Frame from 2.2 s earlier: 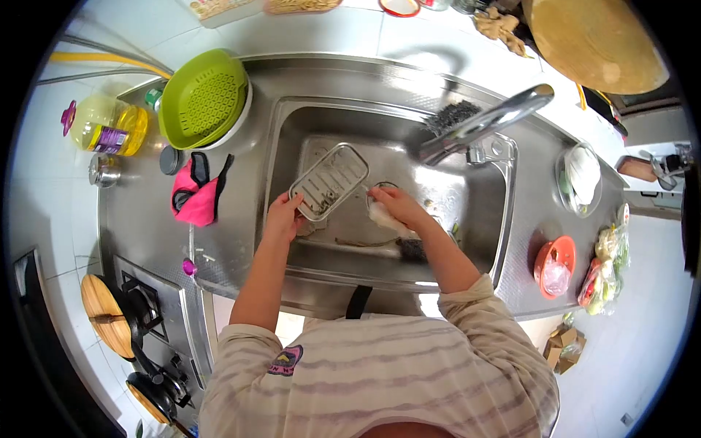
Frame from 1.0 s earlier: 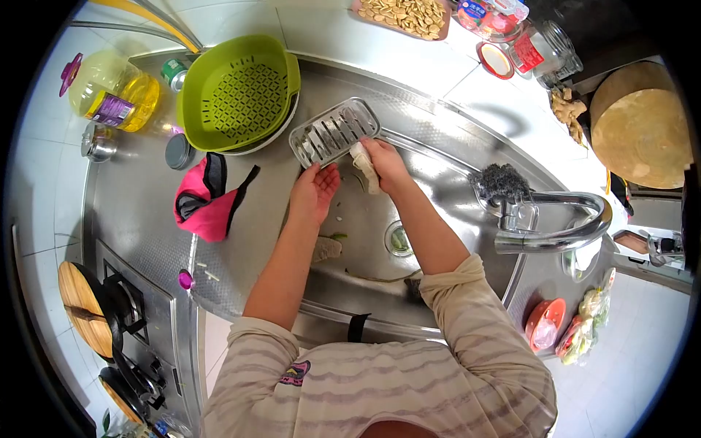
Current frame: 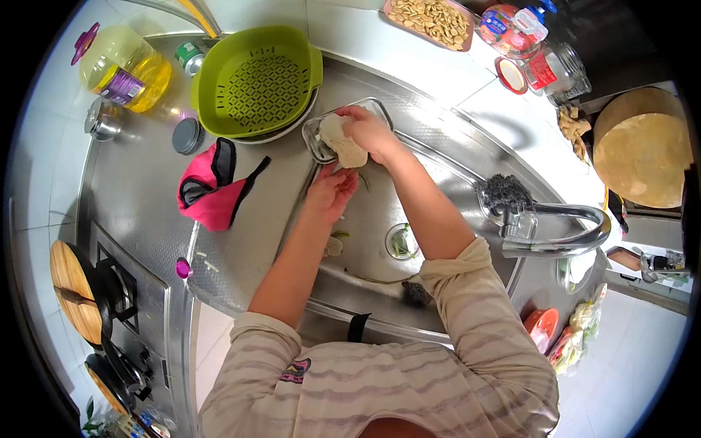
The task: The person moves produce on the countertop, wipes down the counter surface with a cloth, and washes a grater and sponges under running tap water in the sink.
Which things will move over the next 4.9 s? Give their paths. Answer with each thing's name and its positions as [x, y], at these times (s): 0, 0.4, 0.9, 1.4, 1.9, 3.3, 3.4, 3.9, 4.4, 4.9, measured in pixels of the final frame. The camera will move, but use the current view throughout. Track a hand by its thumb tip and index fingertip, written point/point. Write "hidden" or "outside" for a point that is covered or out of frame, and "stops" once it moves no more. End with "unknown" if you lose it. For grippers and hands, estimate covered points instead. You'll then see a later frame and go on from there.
cream loofah sponge: [342, 140] [325, 134] [332, 134] stops
grayish beige loofah sponge: [333, 246] [333, 246] [336, 244] [375, 242] [442, 253] [398, 241] [387, 244] [373, 216] [377, 224] [380, 153]
chrome faucet handle: [525, 226] [525, 226] [525, 226] [525, 226] [525, 226] hidden hidden [511, 247] hidden hidden
left hand: [343, 173]/[341, 159] [343, 177]/[342, 157] [330, 243]/[339, 224] [369, 258]/[370, 245] [446, 235]/[454, 239] [397, 236]/[400, 224] [385, 244]/[386, 232] [367, 214]/[365, 199] [369, 220]/[371, 207] [347, 165]/[347, 143]
right hand: [344, 129]/[337, 114] [333, 131]/[330, 111] [377, 150]/[374, 138] [517, 241]/[525, 231] [447, 254]/[454, 239] [406, 251]/[402, 244] [406, 252]/[410, 240] [524, 234]/[508, 248] [475, 256]/[469, 250] [401, 162]/[395, 150]

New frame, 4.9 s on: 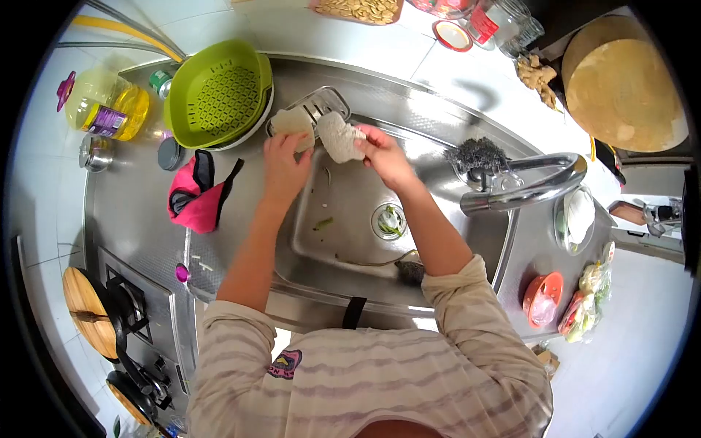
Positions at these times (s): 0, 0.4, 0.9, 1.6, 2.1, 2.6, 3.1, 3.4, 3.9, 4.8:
grayish beige loofah sponge: [340, 137] [328, 112] stops
small dark steel wool scourer: [410, 272] [410, 272] [413, 271] [419, 230] [412, 210] [405, 190] [393, 234] [386, 225] [355, 238] [301, 96]
left hand: [307, 153]/[302, 133] [301, 154]/[300, 134] [343, 221]/[350, 207] [419, 210]/[421, 209] [403, 195]/[409, 204] [401, 193]/[410, 198] [405, 211]/[400, 209] [396, 232]/[390, 212] [359, 254]/[364, 237] [305, 146]/[313, 120]
right hand: [357, 141]/[351, 132] [347, 111]/[354, 98] [419, 282]/[425, 267] [511, 210]/[514, 202] [413, 217]/[414, 203] [416, 186]/[404, 184] [405, 210]/[393, 212] [490, 212]/[482, 217] [492, 215]/[484, 221] [438, 241]/[437, 238]

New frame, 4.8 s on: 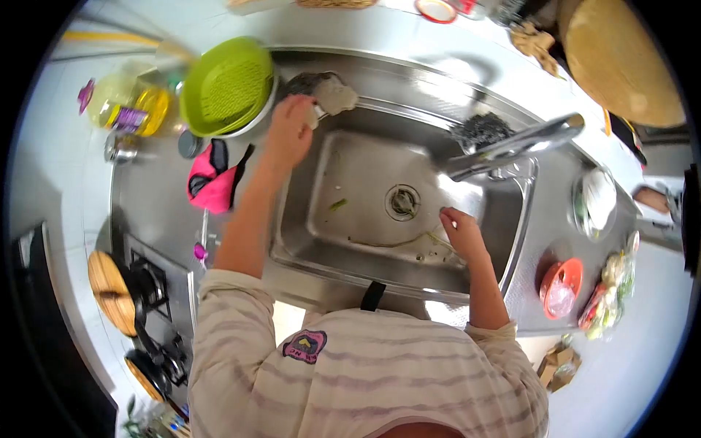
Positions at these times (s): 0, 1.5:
pink and black cloth with strap: [214, 180] [502, 281]
left hand: [304, 127]/[309, 102] [415, 310]/[427, 298]
right hand: [444, 219]/[444, 216] [506, 305]/[507, 294]

